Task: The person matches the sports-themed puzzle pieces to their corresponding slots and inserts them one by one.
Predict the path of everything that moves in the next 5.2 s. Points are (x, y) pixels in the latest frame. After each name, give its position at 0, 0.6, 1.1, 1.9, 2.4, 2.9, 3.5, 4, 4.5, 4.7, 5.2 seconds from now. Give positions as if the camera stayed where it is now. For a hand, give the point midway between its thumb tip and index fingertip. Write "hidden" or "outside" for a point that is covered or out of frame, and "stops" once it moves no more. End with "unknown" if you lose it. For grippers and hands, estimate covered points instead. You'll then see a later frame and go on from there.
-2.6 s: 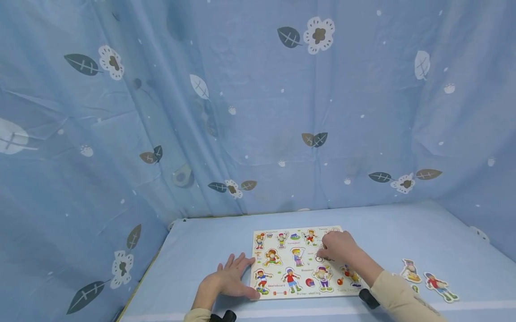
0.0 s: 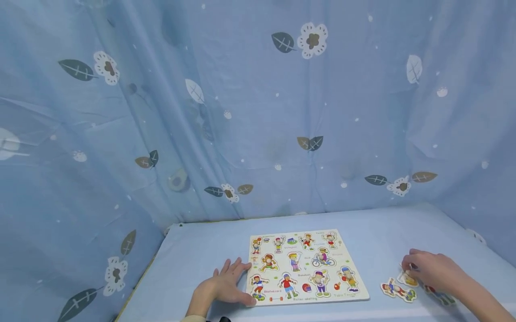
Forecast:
golfer puzzle piece with yellow hair: (406, 274) (403, 272) (397, 265) (373, 261) (349, 256) (330, 251) (315, 252) (301, 261) (295, 261) stops

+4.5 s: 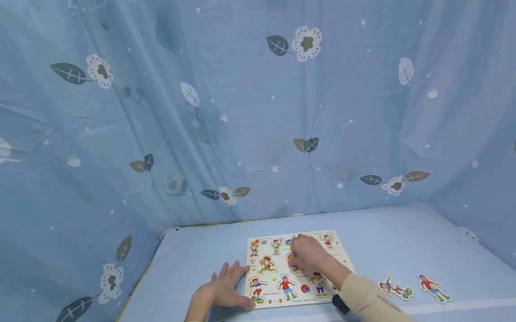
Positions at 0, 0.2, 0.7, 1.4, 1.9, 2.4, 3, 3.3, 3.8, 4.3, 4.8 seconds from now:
skateboarder puzzle piece: (395, 288) (395, 288) (395, 288) (395, 288) (395, 288) (395, 288) (395, 288) (397, 289) (395, 288) (386, 284) (363, 275)
right hand: (290, 263) (288, 264) (291, 266) (318, 262) (338, 262) (363, 261) (382, 285) (388, 290) (388, 290) (379, 286) (356, 275)

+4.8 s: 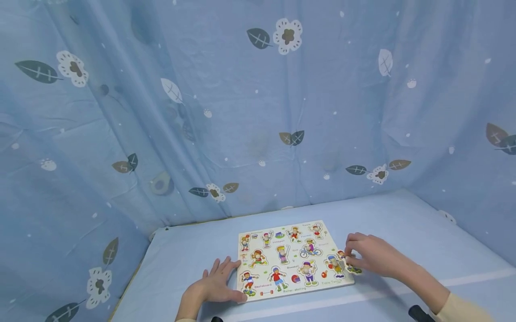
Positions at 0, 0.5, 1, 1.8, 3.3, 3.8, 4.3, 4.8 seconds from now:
skateboarder puzzle piece: (348, 262) (305, 261) (285, 256) (249, 283) stops
right hand: (343, 263) (305, 259) (283, 256) (248, 276) (246, 286) (260, 276) (284, 270) (304, 270)

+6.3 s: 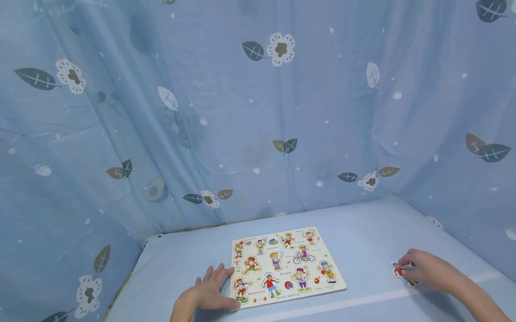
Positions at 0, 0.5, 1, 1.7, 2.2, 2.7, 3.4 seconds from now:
roller skater puzzle piece with red shirt: (405, 274) (404, 275) (396, 268) (337, 254) (318, 256) (294, 263) hidden
right hand: (398, 274) (400, 276) (388, 270) (336, 258) (315, 259) (290, 266) unknown

